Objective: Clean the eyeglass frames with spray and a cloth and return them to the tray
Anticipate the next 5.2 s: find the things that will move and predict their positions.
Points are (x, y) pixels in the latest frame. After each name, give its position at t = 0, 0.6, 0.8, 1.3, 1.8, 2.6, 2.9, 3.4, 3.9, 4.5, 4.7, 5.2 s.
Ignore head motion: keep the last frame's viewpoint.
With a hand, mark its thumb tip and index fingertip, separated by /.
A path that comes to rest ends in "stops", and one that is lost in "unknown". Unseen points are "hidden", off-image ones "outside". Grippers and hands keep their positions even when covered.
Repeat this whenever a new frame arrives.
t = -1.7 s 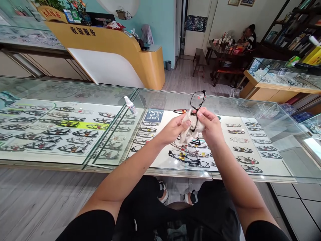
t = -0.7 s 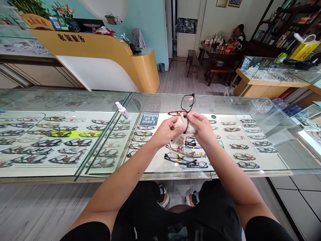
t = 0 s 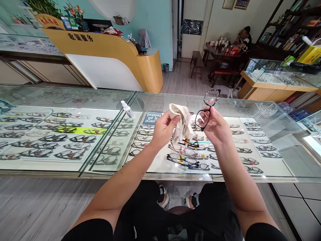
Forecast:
black-framed eyeglasses: (207, 109) (196, 118) (192, 120) (186, 122) (185, 125) (182, 129) (183, 125) (185, 124) (183, 126) (196, 115) (197, 114) (199, 111)
cream cleaning cloth: (182, 123) (192, 127) (188, 130) (177, 133) (176, 132) (171, 135) (175, 134) (175, 132) (173, 132) (142, 106) (142, 110) (153, 123)
left hand: (180, 117)/(182, 118) (187, 130)/(197, 119) (185, 130)/(195, 122) (183, 118)/(183, 121) (181, 117)/(178, 123) (177, 115)/(173, 125) (183, 122)/(176, 121) (180, 118)/(176, 121) (176, 111)/(174, 122) (132, 94)/(130, 94) (137, 102)/(142, 98) (158, 121)/(152, 123)
right hand: (209, 107)/(207, 108) (198, 113)/(192, 115) (193, 115)/(188, 117) (193, 121)/(189, 117) (187, 124)/(186, 126) (182, 129)/(184, 133) (185, 125)/(185, 129) (185, 123)/(185, 127) (183, 123)/(182, 127) (199, 112)/(198, 115) (199, 112)/(198, 114) (202, 110)/(203, 113)

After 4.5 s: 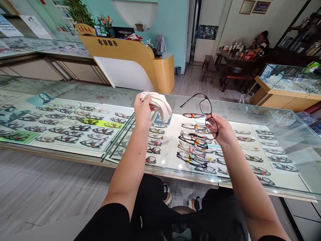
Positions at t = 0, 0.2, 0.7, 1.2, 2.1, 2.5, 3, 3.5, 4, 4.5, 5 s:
black-framed eyeglasses: (208, 116) (209, 116) (211, 114) (220, 109) (198, 115) (197, 117) (197, 117) (201, 115) (210, 114) (198, 112) (218, 89)
cream cleaning cloth: (160, 104) (159, 108) (166, 121) (157, 123) stops
left hand: (152, 94)/(149, 93) (155, 101)/(159, 97) (170, 120)/(164, 121) (189, 116)/(190, 106) (192, 117)/(191, 111) (194, 118)/(194, 115) (179, 109)/(181, 98) (188, 118)/(193, 112) (200, 127)/(194, 120) (194, 108)/(191, 112) (167, 47)/(171, 77)
right hand: (211, 114)/(210, 117) (212, 114)/(211, 116) (215, 112)/(215, 115) (223, 109)/(220, 109) (202, 118)/(201, 118) (199, 120)/(198, 121) (200, 120)/(199, 121) (205, 117)/(202, 118) (214, 114)/(211, 114) (212, 114)/(208, 115) (263, 100)/(230, 88)

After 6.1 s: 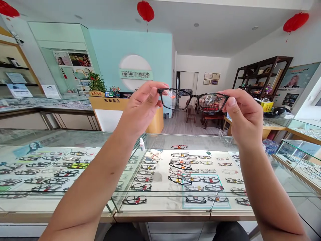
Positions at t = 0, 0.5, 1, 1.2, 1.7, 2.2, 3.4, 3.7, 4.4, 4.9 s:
black-framed eyeglasses: (194, 100) (200, 74) (203, 74) (199, 75) (193, 84) (185, 130) (181, 144) (181, 144) (179, 145) (181, 152)
left hand: (156, 93)/(165, 90) (161, 61)/(167, 62) (162, 59)/(171, 62) (159, 63)/(168, 62) (162, 76)/(168, 73) unknown
right hand: (228, 99)/(217, 96) (238, 75)/(228, 71) (241, 75)/(231, 67) (234, 78)/(227, 68) (224, 84)/(218, 74) (198, 127)/(195, 125) (191, 142)/(188, 141) (191, 142)/(188, 142) (189, 143)/(187, 144) (187, 148)/(184, 150)

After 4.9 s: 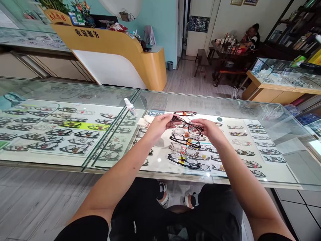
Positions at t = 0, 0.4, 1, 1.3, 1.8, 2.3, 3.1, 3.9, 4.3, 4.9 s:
black-framed eyeglasses: (187, 125) (187, 129) (196, 117) (201, 115) (192, 117) (189, 120) (187, 121) stops
dark red eyeglasses with orange tag: (185, 114) (185, 114) (185, 114) (185, 114) (185, 114) (185, 114) (186, 113) (189, 114) (190, 119) (190, 117)
left hand: (175, 114)/(179, 117) (181, 118)/(184, 122) (197, 122)/(195, 126) (194, 111)/(192, 114) (186, 115)/(185, 116) (184, 118)/(184, 118) (184, 112)/(185, 112) (190, 116)/(186, 116) (189, 121)/(186, 121) (189, 119)/(187, 119)
right hand: (197, 120)/(191, 122) (189, 133)/(189, 135) (194, 122)/(194, 119) (198, 120)/(197, 114) (205, 114)/(208, 119) (202, 115)/(206, 119) (203, 117)/(204, 119) (195, 122)/(196, 123) (190, 126)/(193, 126) (188, 127)/(189, 128)

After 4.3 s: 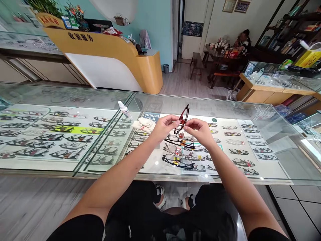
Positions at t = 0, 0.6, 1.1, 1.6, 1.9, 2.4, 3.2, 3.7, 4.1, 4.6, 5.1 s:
dark red eyeglasses with orange tag: (183, 120) (183, 118) (178, 116) (179, 117) (185, 122) (172, 113) (177, 115) (188, 118) (193, 114) (196, 113) (192, 118)
small white spray bottle: (124, 110) (124, 110) (124, 110) (124, 110) (124, 110) (124, 110) (124, 110) (124, 110) (125, 108) (123, 102) (149, 116)
left hand: (182, 122)/(179, 122) (181, 121)/(180, 121) (175, 116)/(175, 118) (180, 119)/(177, 121) (184, 124)/(182, 123) (174, 115)/(172, 115) (180, 119)/(178, 117) (173, 115)/(175, 113) (131, 108)/(119, 102) (133, 102)/(127, 102) (132, 99)/(152, 123)
right hand: (182, 127)/(186, 127) (181, 128)/(182, 129) (198, 115)/(197, 115) (193, 118)/(196, 119) (184, 124)/(188, 126) (191, 118)/(195, 122) (180, 127)/(182, 119) (185, 125)/(184, 121) (190, 122)/(188, 120) (194, 120)/(191, 119) (193, 121)/(186, 122)

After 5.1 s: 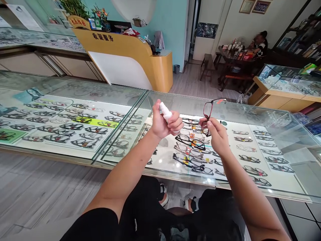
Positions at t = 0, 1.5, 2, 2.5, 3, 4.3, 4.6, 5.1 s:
cream cleaning cloth: (149, 122) (149, 122) (149, 122) (149, 122) (149, 122) (169, 115) (167, 118) (162, 116)
small white spray bottle: (167, 114) (178, 115) (137, 98) (141, 106) (144, 106) stops
left hand: (153, 96)/(167, 121) (185, 112)/(181, 121) (144, 101)/(141, 98) (146, 106)/(145, 106) (153, 102)/(151, 99) (161, 107)/(162, 107) (162, 106)/(158, 114) (158, 104)/(158, 106)

